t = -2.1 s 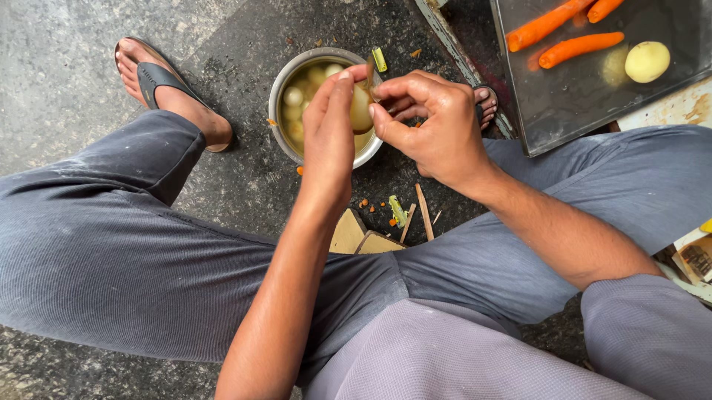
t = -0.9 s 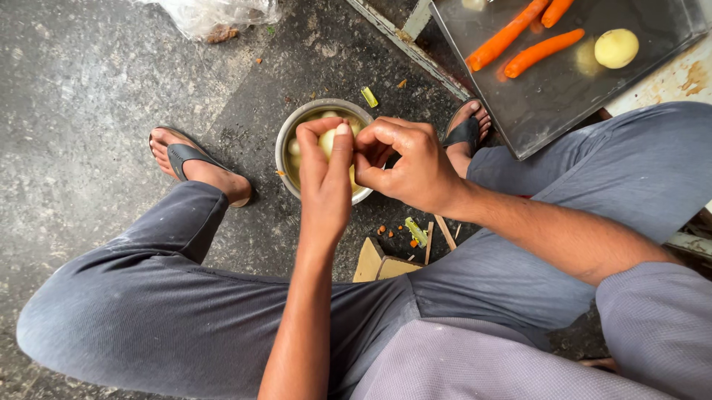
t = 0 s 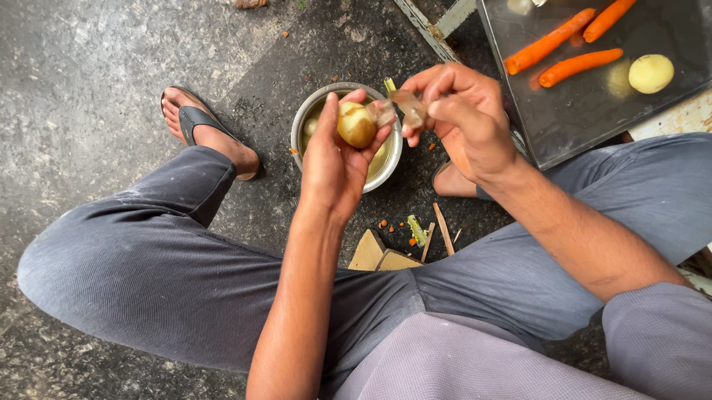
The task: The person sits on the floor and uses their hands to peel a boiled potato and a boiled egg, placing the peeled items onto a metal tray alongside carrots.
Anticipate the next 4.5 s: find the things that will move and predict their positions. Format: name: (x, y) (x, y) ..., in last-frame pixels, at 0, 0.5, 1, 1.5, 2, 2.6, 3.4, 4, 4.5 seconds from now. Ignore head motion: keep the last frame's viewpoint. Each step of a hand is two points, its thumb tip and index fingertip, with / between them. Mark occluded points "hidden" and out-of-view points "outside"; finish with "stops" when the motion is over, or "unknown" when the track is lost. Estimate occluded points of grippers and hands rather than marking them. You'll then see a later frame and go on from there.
small boiled potato: (356, 124) (365, 132) (366, 131) (365, 131) (366, 133) (355, 135) (377, 138) (371, 134) (356, 131)
left hand: (327, 97)/(362, 96) (338, 105)/(371, 107) (345, 109)/(374, 114) (342, 108)/(371, 114) (340, 107)/(366, 111) (325, 107)/(359, 105) (362, 112)/(386, 106) (348, 102)/(380, 96) (332, 102)/(363, 96)
right hand: (435, 103)/(430, 107) (383, 153)/(381, 128) (379, 154)/(381, 136) (378, 152)/(378, 132) (375, 160)/(377, 149) (385, 134)/(385, 121) (388, 132)/(389, 122) (393, 125)/(390, 114) (379, 149)/(371, 121)

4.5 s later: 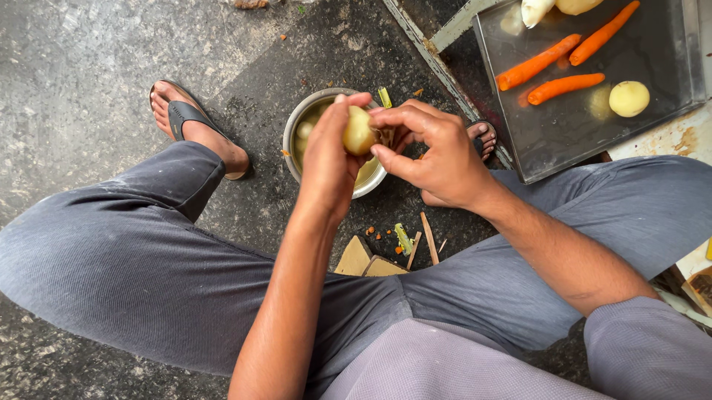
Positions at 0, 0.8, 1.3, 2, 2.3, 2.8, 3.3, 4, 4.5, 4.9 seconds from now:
small boiled potato: (357, 131) (367, 134) (362, 134) (362, 136) (353, 133) (364, 136) (375, 152) (374, 161) (380, 154) (380, 160)
left hand: (336, 101)/(367, 97) (352, 103)/(378, 105) (341, 105)/(368, 106) (337, 102)/(368, 113) (329, 104)/(358, 102) (348, 100)/(371, 114) (369, 119)/(390, 121) (362, 150)/(367, 109) (377, 152)/(369, 91) (408, 169)/(385, 128)
right hand: (380, 150)/(374, 122) (382, 156)/(382, 133) (381, 155)/(384, 146) (391, 157)/(392, 145) (413, 120)/(420, 106) (409, 118)/(400, 113) (392, 146)/(397, 137) (424, 131)/(416, 125) (407, 155)/(390, 129) (403, 156)/(393, 140)

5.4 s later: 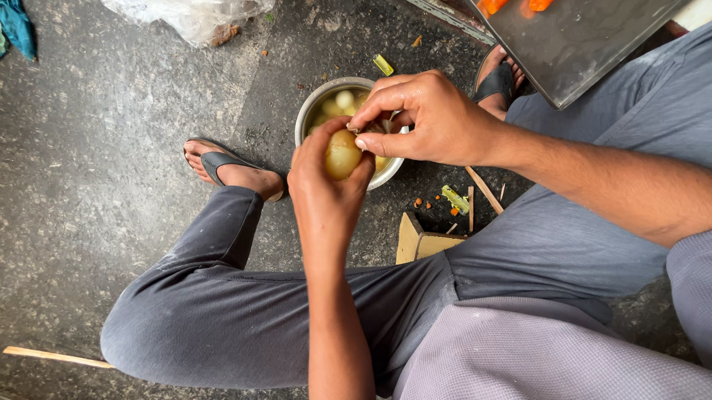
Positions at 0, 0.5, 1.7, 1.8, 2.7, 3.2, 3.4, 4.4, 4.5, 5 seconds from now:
small boiled potato: (342, 154) (354, 153) (355, 152) (354, 151) (342, 152) (341, 147) (345, 148) (338, 139) (347, 140) (351, 139)
left hand: (368, 149)/(345, 115) (366, 154)/(350, 121) (369, 150)/(346, 123) (371, 154)/(343, 125) (375, 146)/(336, 124) (373, 146)/(339, 113) (371, 152)/(345, 121) (344, 136)/(339, 115) (357, 136)/(343, 118) (358, 135)/(345, 118)
right hand: (363, 147)/(351, 128) (362, 150)/(355, 132) (366, 144)/(363, 129) (368, 138)/(366, 125) (368, 131)/(354, 119) (365, 146)/(349, 121) (364, 144)/(354, 123) (365, 134)/(362, 126) (367, 137)/(366, 129) (368, 140)/(370, 131)

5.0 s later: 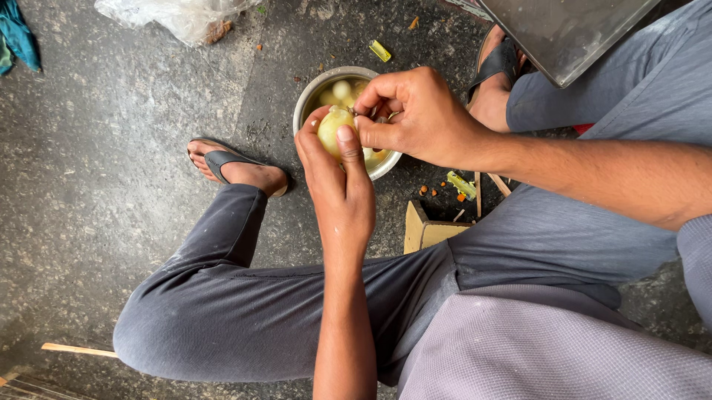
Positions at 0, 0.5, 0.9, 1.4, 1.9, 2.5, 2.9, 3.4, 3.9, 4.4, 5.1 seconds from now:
small boiled potato: (336, 131) (332, 133) (326, 137) (321, 140) (334, 145) (335, 149) (341, 146) (323, 134) (320, 136) (318, 136) (312, 137)
left hand: (342, 127)/(329, 110) (322, 128)/(327, 107) (282, 129)/(315, 105) (283, 127)/(312, 108) (307, 120)/(330, 121) (305, 121)/(332, 122) (313, 116)/(341, 119) (293, 118)/(316, 109) (300, 121)/(317, 112) (294, 123)/(315, 113) (277, 122)/(309, 117)
right hand: (356, 130)/(358, 120) (354, 126)/(354, 119) (364, 92)/(359, 92) (345, 137)/(336, 112) (351, 148)/(339, 122) (349, 138)/(341, 125) (355, 133)/(346, 121) (347, 149)/(335, 130) (345, 151)/(338, 141) (340, 150)/(325, 136) (336, 142)/(325, 130)

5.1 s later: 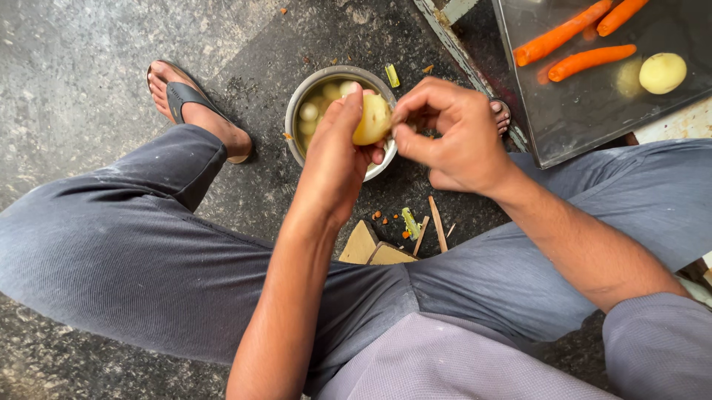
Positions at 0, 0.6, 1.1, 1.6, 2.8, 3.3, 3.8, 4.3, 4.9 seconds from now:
small boiled potato: (370, 118) (361, 123) (371, 132) (370, 131) (319, 98) (297, 89) (306, 104) (323, 120) (335, 131)
left hand: (350, 88)/(375, 100) (336, 83)/(367, 97) (353, 85)/(375, 108) (353, 80)/(386, 108) (276, 74)/(309, 77) (253, 71)/(282, 73) (277, 79)/(296, 82) (321, 97)/(324, 107) (346, 139)/(323, 130)
right hand: (397, 133)/(395, 118) (410, 115)/(400, 108) (392, 133)/(385, 113) (410, 113)/(404, 101) (372, 140)/(361, 130) (353, 129)/(346, 117) (332, 157)/(329, 136) (355, 125)/(349, 116) (361, 138)/(358, 116)

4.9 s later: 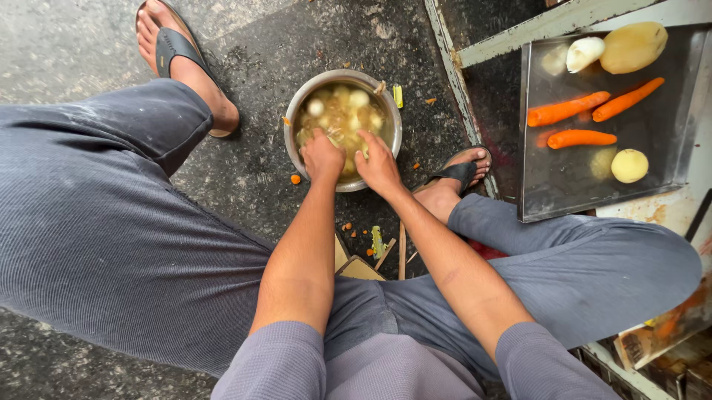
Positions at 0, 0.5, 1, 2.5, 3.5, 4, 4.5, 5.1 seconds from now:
small boiled potato: (332, 137) (318, 132) (318, 140) (583, 186) stops
white boiled egg: hidden hidden hidden hidden (356, 152) (357, 144) (350, 159) (357, 166)
left hand: (343, 148)/(323, 133) (314, 117)/(320, 120) (321, 123)/(338, 132) (326, 146)/(314, 140) (336, 132)/(331, 122) (356, 145)/(338, 119) (298, 131)/(284, 122) (305, 141)/(296, 128)
right hand: (359, 152)/(362, 130) (354, 139)/(352, 127) (352, 142)/(350, 138) (365, 135)/(360, 124) (363, 154)/(363, 145) (365, 132)/(361, 132) (345, 172)/(342, 157) (351, 171)/(354, 154)

